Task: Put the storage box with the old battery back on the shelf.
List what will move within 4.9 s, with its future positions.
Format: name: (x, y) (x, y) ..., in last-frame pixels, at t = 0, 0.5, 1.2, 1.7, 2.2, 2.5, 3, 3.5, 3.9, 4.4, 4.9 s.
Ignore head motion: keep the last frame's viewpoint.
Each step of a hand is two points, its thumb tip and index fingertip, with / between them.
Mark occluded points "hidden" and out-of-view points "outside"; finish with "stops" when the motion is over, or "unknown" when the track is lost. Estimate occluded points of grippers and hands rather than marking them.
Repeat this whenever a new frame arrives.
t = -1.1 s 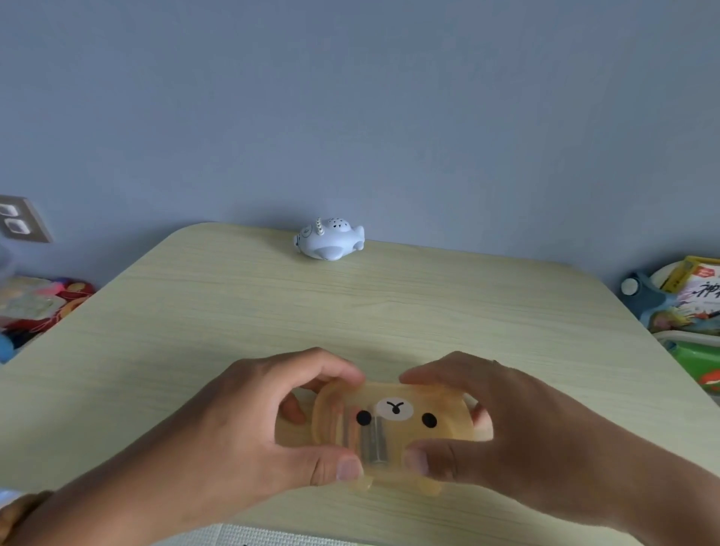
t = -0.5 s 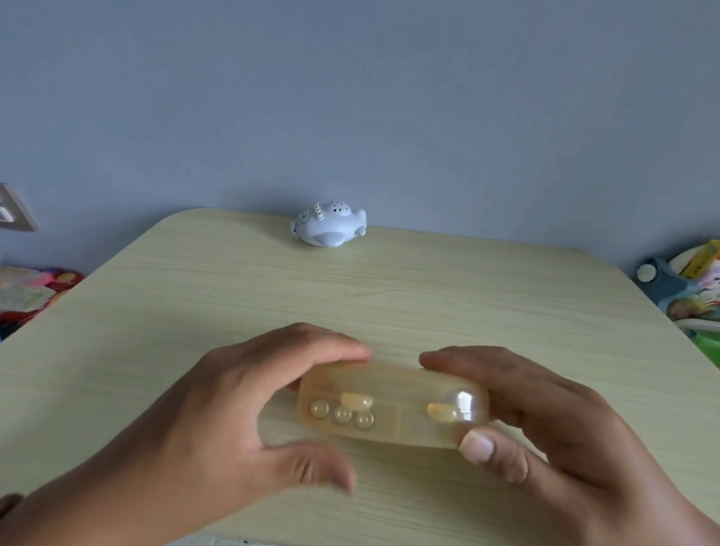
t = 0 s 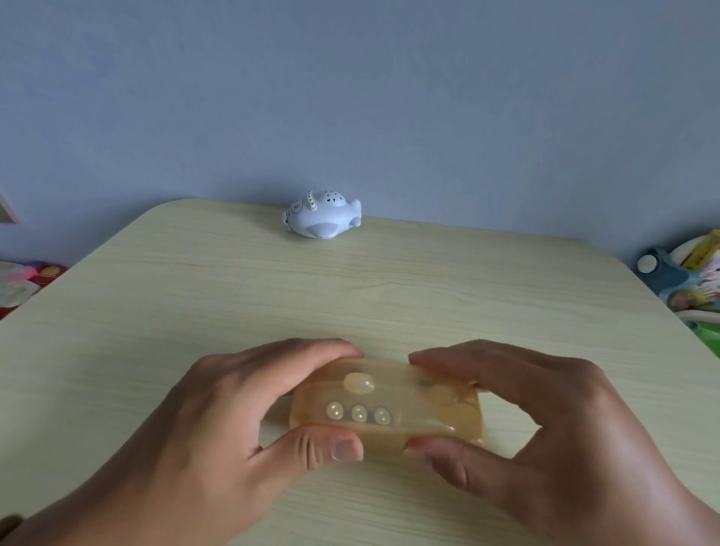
translucent yellow bear-face storage box: (386, 408) (354, 352) hidden hidden hidden hidden hidden hidden hidden hidden hidden
small black-handled screwdriver: hidden (548, 369) outside hidden hidden hidden hidden hidden hidden hidden hidden
left hand: (375, 453)/(370, 366) (329, 398)/(332, 310) unknown
right hand: (409, 475)/(396, 373) (485, 380)/(487, 308) outside unknown

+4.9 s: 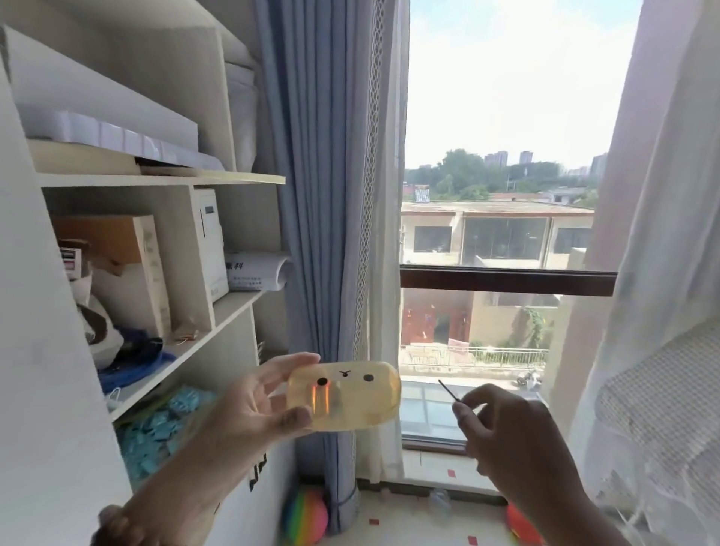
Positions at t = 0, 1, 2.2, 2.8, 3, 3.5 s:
translucent yellow bear-face storage box: (343, 396) (316, 261) (247, 281) (239, 288) (228, 300) (232, 295)
small black-handled screwdriver: (459, 402) (345, 263) (248, 280) stops
left hand: (317, 423)/(319, 364) (318, 264)/(300, 259) (255, 277)/(219, 283) (239, 298)/(220, 277) (240, 303)/(201, 296) (248, 303)/(212, 293)
right hand: (453, 408)/(457, 416) (341, 264)/(344, 269) (246, 277)/(247, 284) (243, 284)/(245, 288) (240, 286)/(237, 290) (244, 279)/(239, 280)

